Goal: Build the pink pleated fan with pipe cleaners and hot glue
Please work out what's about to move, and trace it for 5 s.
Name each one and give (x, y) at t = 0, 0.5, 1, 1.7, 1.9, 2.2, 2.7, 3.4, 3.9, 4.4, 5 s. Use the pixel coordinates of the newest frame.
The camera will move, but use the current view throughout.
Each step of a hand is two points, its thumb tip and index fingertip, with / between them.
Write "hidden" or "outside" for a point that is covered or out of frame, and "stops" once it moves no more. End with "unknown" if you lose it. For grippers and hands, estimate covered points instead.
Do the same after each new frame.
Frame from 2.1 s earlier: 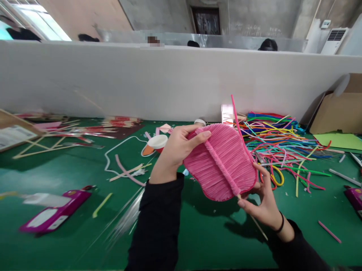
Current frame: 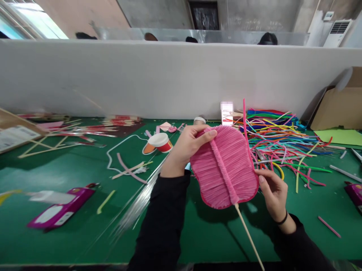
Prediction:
pink pleated fan on a wooden stick: (225, 167) (233, 161) (231, 160) (230, 160) (228, 161) (230, 166) (232, 168) (231, 167) (233, 164) (234, 165) (236, 166)
left hand: (219, 131)/(211, 141) (228, 130)/(222, 138) (225, 128)/(219, 139) (224, 129)/(214, 139) (224, 131)/(214, 140) (227, 133)/(219, 142) (229, 138)/(219, 147) (228, 134)/(222, 143) (228, 132)/(222, 141) (229, 133)/(223, 143) (231, 136)/(225, 144)
right hand: (260, 177)/(253, 173) (254, 175)/(258, 159) (249, 179)/(258, 159) (251, 181)/(258, 161) (260, 173)/(258, 164) (263, 170)/(261, 172) (260, 169)/(260, 172) (260, 168)/(258, 171) (264, 166)/(260, 169) (266, 166)/(263, 170) (266, 166)/(263, 170)

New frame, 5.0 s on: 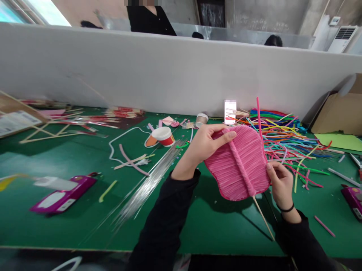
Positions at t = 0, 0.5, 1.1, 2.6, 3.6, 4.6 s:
left hand: (236, 133)/(229, 141) (237, 132)/(231, 140) (240, 133)/(233, 140) (240, 130)/(233, 137) (238, 133)/(233, 139) (236, 130)/(233, 133)
right hand: (267, 165)/(264, 169) (268, 164)/(265, 168) (272, 163)/(270, 164) (285, 172)/(269, 164) (267, 165)/(264, 165) (268, 163)/(263, 166)

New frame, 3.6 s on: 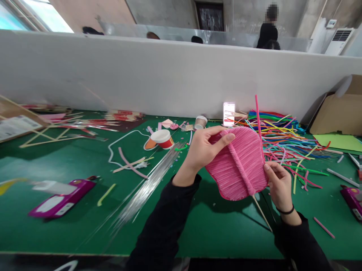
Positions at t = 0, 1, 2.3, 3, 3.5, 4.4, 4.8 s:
pink pleated fan on a wooden stick: (238, 163) (237, 160) (229, 163) (230, 173) (233, 178) (237, 170) (235, 158)
left hand: (236, 135)/(231, 141) (234, 132)/(231, 135) (225, 132)/(222, 135) (233, 142)/(229, 146) (239, 146)/(230, 152) (228, 157)/(229, 154) unknown
right hand: (265, 166)/(263, 166) (267, 165)/(262, 168) (263, 169)/(259, 178) (255, 174)/(254, 183) (259, 171)/(256, 175) (251, 171)/(253, 162) (258, 171)/(259, 147)

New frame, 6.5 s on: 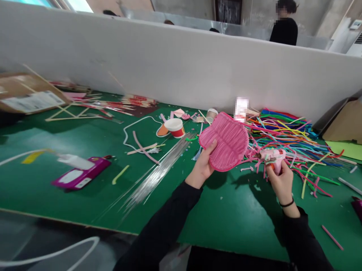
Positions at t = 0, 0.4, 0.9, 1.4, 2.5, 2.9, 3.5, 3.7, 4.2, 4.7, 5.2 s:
pink pleated fan on a wooden stick: (225, 142) (230, 147) (236, 153) (237, 153) (234, 151) (234, 151) (233, 151) (232, 150) (230, 149) (229, 147) (227, 146)
pink hot glue gun: (274, 157) (282, 155) (282, 154) (282, 153) (281, 155) (282, 155) (280, 156) (279, 155) (278, 155) (276, 155) (275, 156)
left hand: (218, 141)/(221, 139) (224, 145)/(225, 141) (230, 150)/(231, 146) (231, 150)/(231, 146) (228, 148)/(228, 146) (228, 148)/(229, 145) (228, 148)/(228, 145) (227, 147)/(227, 144) (225, 146)/(226, 144) (223, 146)/(224, 143) (222, 145)/(223, 141)
right hand: (267, 164)/(273, 170) (274, 160)/(281, 168) (274, 159)/(279, 167) (274, 159)/(279, 167) (274, 160)/(279, 170) (274, 160)/(280, 170) (273, 160)/(280, 171) (272, 160)/(279, 171) (272, 161)/(277, 170) (271, 162)/(278, 171) (270, 163)/(277, 172)

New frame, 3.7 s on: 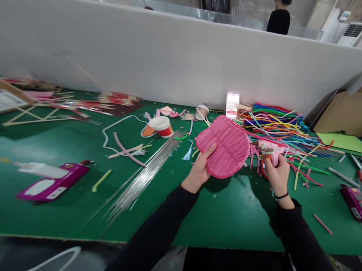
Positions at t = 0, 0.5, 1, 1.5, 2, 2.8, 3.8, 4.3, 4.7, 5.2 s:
pink pleated fan on a wooden stick: (223, 147) (222, 146) (220, 144) (218, 143) (217, 142) (217, 142) (220, 144) (222, 146) stops
pink hot glue gun: (271, 150) (270, 149) (268, 150) (267, 151) (263, 153) (264, 153) (269, 150) (272, 149) stops
left hand: (218, 144)/(218, 141) (216, 143)/(217, 141) (214, 143)/(215, 140) (213, 142)/(214, 138) (211, 141)/(213, 138) (211, 142)/(213, 138) (214, 143)/(215, 140) (216, 144)/(217, 142) stops
right hand: (265, 155)/(272, 165) (264, 156)/(270, 164) (263, 157)/(270, 165) (262, 158)/(270, 167) (259, 160)/(265, 166) (260, 159)/(265, 166) (265, 157)/(271, 165) (266, 156)/(273, 165) stops

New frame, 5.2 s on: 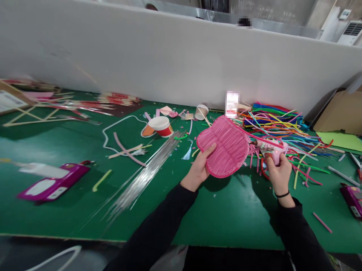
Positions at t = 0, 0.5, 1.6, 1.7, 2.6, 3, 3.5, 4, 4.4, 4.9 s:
pink pleated fan on a wooden stick: (223, 147) (225, 147) (202, 135) (202, 136) (254, 145) (263, 134) (239, 166) (244, 163) (242, 160) (241, 156)
pink hot glue gun: (273, 148) (274, 148) (254, 160) (254, 160) (275, 187) stops
left hand: (218, 144)/(219, 141) (219, 145)/(219, 141) (194, 134)/(199, 130) (195, 134)/(201, 130) (220, 206)/(226, 205) (246, 130)/(239, 110) (242, 152)/(246, 128) (238, 152)/(238, 120) (232, 149)/(234, 119) (231, 143)/(242, 123)
right hand: (268, 155)/(275, 165) (268, 154)/(274, 164) (252, 165)/(258, 166) (252, 165)/(259, 167) (282, 134)/(277, 138) (295, 115)/(284, 113) (311, 125)/(319, 105) (295, 129)/(294, 129) (284, 133)/(283, 133) (282, 133)/(281, 133)

